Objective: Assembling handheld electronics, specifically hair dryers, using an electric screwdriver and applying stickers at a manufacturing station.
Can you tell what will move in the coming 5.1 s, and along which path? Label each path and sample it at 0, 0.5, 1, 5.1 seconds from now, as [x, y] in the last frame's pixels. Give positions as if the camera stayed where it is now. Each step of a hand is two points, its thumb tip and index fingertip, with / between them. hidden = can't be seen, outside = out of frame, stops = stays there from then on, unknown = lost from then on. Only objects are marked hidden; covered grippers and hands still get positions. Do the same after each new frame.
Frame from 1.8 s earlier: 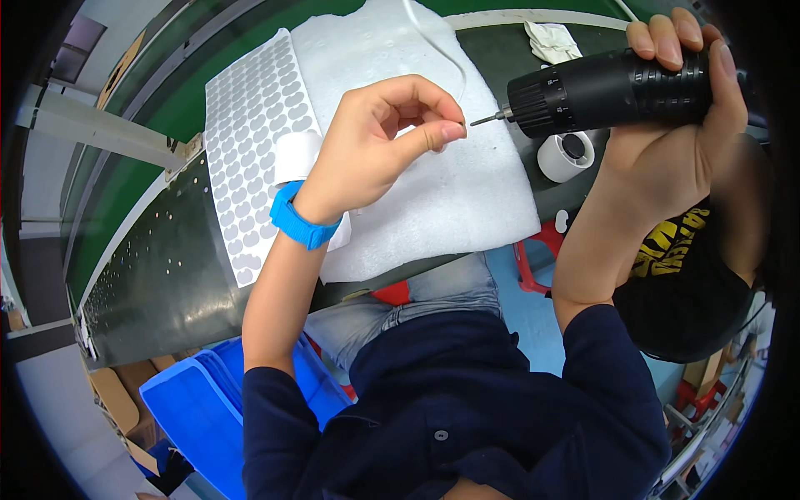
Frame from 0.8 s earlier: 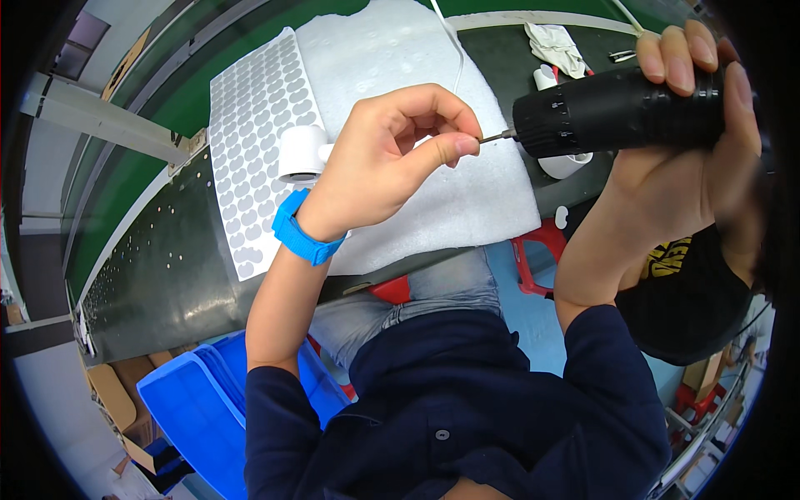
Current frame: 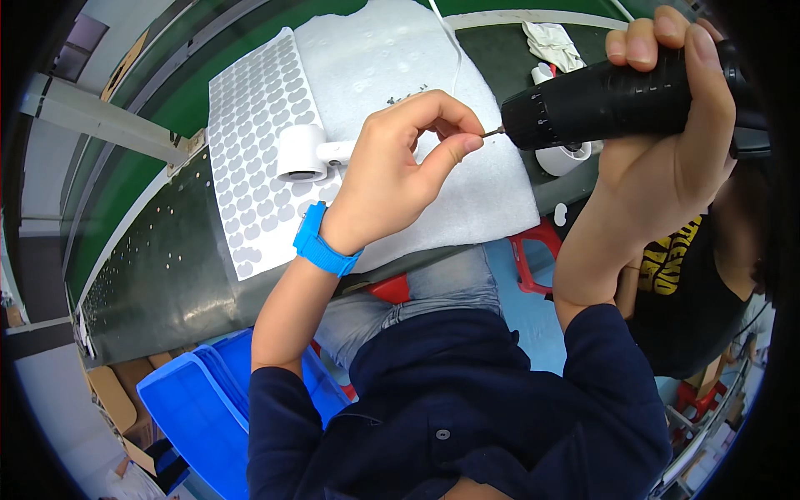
black electric screwdriver: [625, 99] [637, 102] [638, 123] [446, 8]
white handheld dryer: [322, 152] [322, 152] [322, 152] [349, 181]
tiny black screw: [482, 136] [492, 139] [480, 175] [360, 185]
left hand: [477, 147]/[478, 135] [442, 164]/[443, 112] [470, 184]/[468, 156] [402, 170]/[387, 150]

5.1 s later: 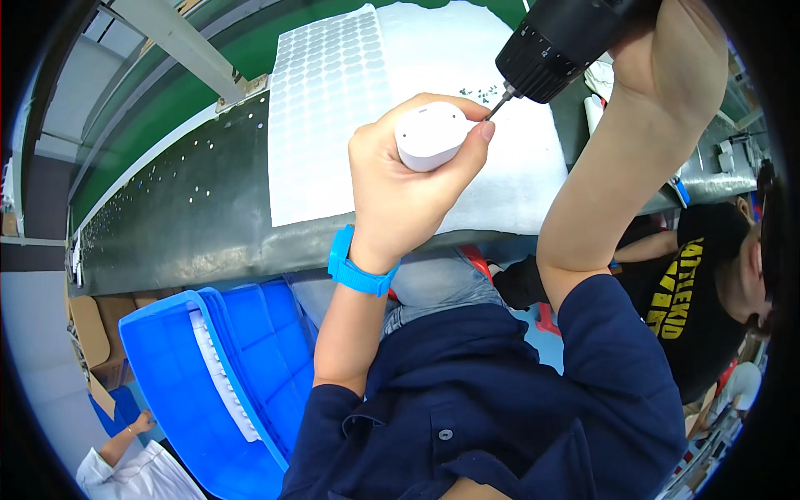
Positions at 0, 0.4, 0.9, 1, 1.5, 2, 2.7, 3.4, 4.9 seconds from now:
black electric screwdriver: [585, 22] [594, 33] [575, 26] [571, 25] [550, 19] [539, 15] [529, 13] [532, 7] [679, 92]
white handheld dryer: [429, 140] [427, 142] [444, 145] [444, 140] [442, 143] [444, 143] [445, 145] [452, 141] [480, 78]
tiny black screw: [486, 119] [494, 115] [477, 116] [473, 117] [456, 119] [447, 122] [445, 123] [450, 118] hidden
left hand: [490, 135]/[481, 116] [491, 131]/[485, 116] [481, 146]/[470, 125] [460, 138]/[467, 129] [460, 140]/[462, 136] [463, 144]/[465, 136] [470, 145]/[468, 136] [474, 143]/[474, 132] [483, 98]/[483, 94]

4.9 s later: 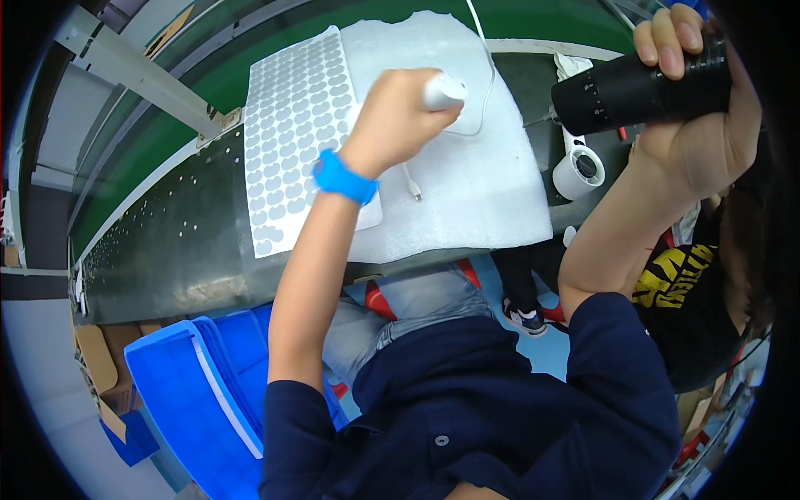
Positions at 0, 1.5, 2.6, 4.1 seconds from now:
black electric screwdriver: [644, 87] [519, 119] [657, 85] [584, 77]
white handheld dryer: [440, 94] [398, 181] [504, 151] [532, 158]
tiny black screw: hidden [416, 162] [522, 134] hidden
tiny black screw: hidden [455, 174] [543, 132] [498, 150]
left hand: [445, 114]/[446, 110] [454, 187]/[447, 180] [521, 148]/[519, 144] [560, 159]/[544, 144]

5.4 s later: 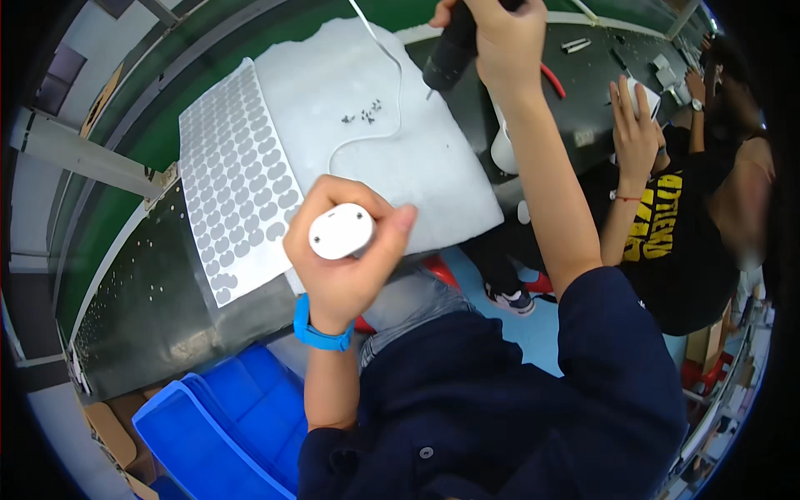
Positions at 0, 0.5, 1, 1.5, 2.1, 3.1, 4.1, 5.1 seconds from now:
black electric screwdriver: [465, 30] [463, 74] [471, 59] stops
white handheld dryer: [342, 234] [329, 231] [333, 224] [348, 227] [408, 244] hidden [421, 255] [412, 266]
grey oval sticker: [524, 211] [524, 211] [524, 211] [525, 206] [384, 265] [391, 291] [402, 277] [400, 285]
tiny black screw: [359, 215] [342, 213] [346, 206] [364, 206] hidden hidden hidden hidden
tiny black screw: [316, 239] [304, 235] [307, 229] [325, 228] [407, 241] hidden hidden hidden
left hand: [408, 213]/[379, 217] [383, 207]/[361, 214] [386, 206]/[364, 212] [398, 208]/[374, 213] [442, 241]/[419, 226] unknown
right hand: outside [464, 47]/[467, 24] [559, 136]/[558, 130] [526, 209]/[530, 220] [425, 235]/[443, 236] [424, 268]/[459, 262] [434, 267]/[463, 267] [439, 268]/[476, 258]

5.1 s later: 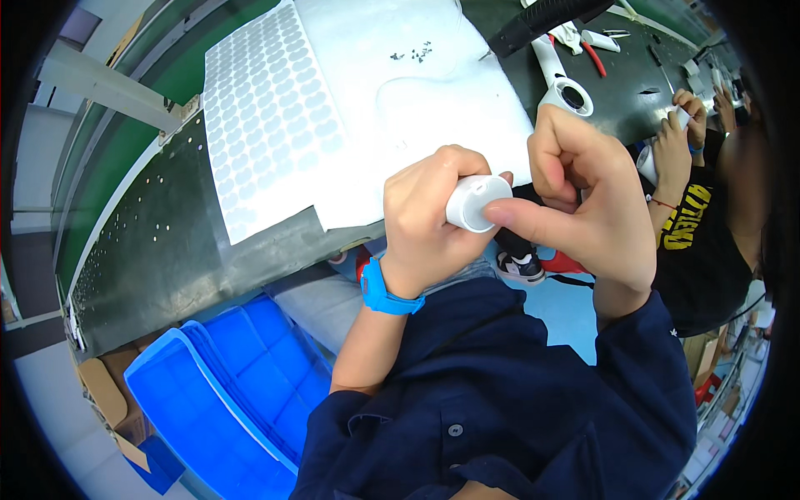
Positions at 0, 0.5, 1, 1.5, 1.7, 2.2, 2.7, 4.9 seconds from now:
white handheld dryer: [472, 204] [467, 218] [473, 215] [473, 218] [464, 210] [464, 138] [430, 134] hidden
grey oval sticker: [485, 205] [478, 222] [483, 212] [486, 217] [471, 210] [512, 107] hidden hidden
left hand: [507, 188]/[484, 180] [501, 195]/[482, 185] [506, 198]/[481, 189] [511, 198]/[489, 185] [498, 187]/[475, 178] [468, 168]/[456, 131] [472, 173]/[338, 78] unknown
right hand: [509, 203]/[550, 195] [484, 200]/[490, 184] [465, 236]/[496, 197] [469, 258]/[498, 195] [474, 230]/[492, 186] [536, 107]/[511, 73] [514, 151]/[506, 136] unknown

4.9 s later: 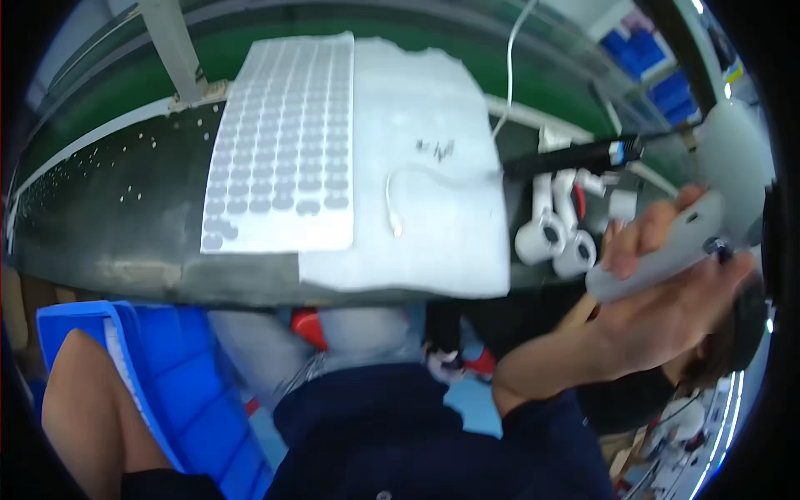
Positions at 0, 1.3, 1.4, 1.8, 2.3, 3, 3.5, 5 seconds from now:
white handheld dryer: [700, 225] [672, 391] [584, 181] [448, 193] [433, 201] [356, 304] [124, 458] hidden
white USB charging cable: [465, 177] [465, 177] [460, 168] [455, 104] [448, 104] [483, 110] stops
right hand: [672, 462]/[677, 434] [625, 424]/[666, 373] [592, 221]/[558, 189] [425, 220]/[425, 181] [413, 228]/[412, 192] [422, 302]/[373, 274] [191, 439]/[195, 421] [262, 346]/[260, 339]

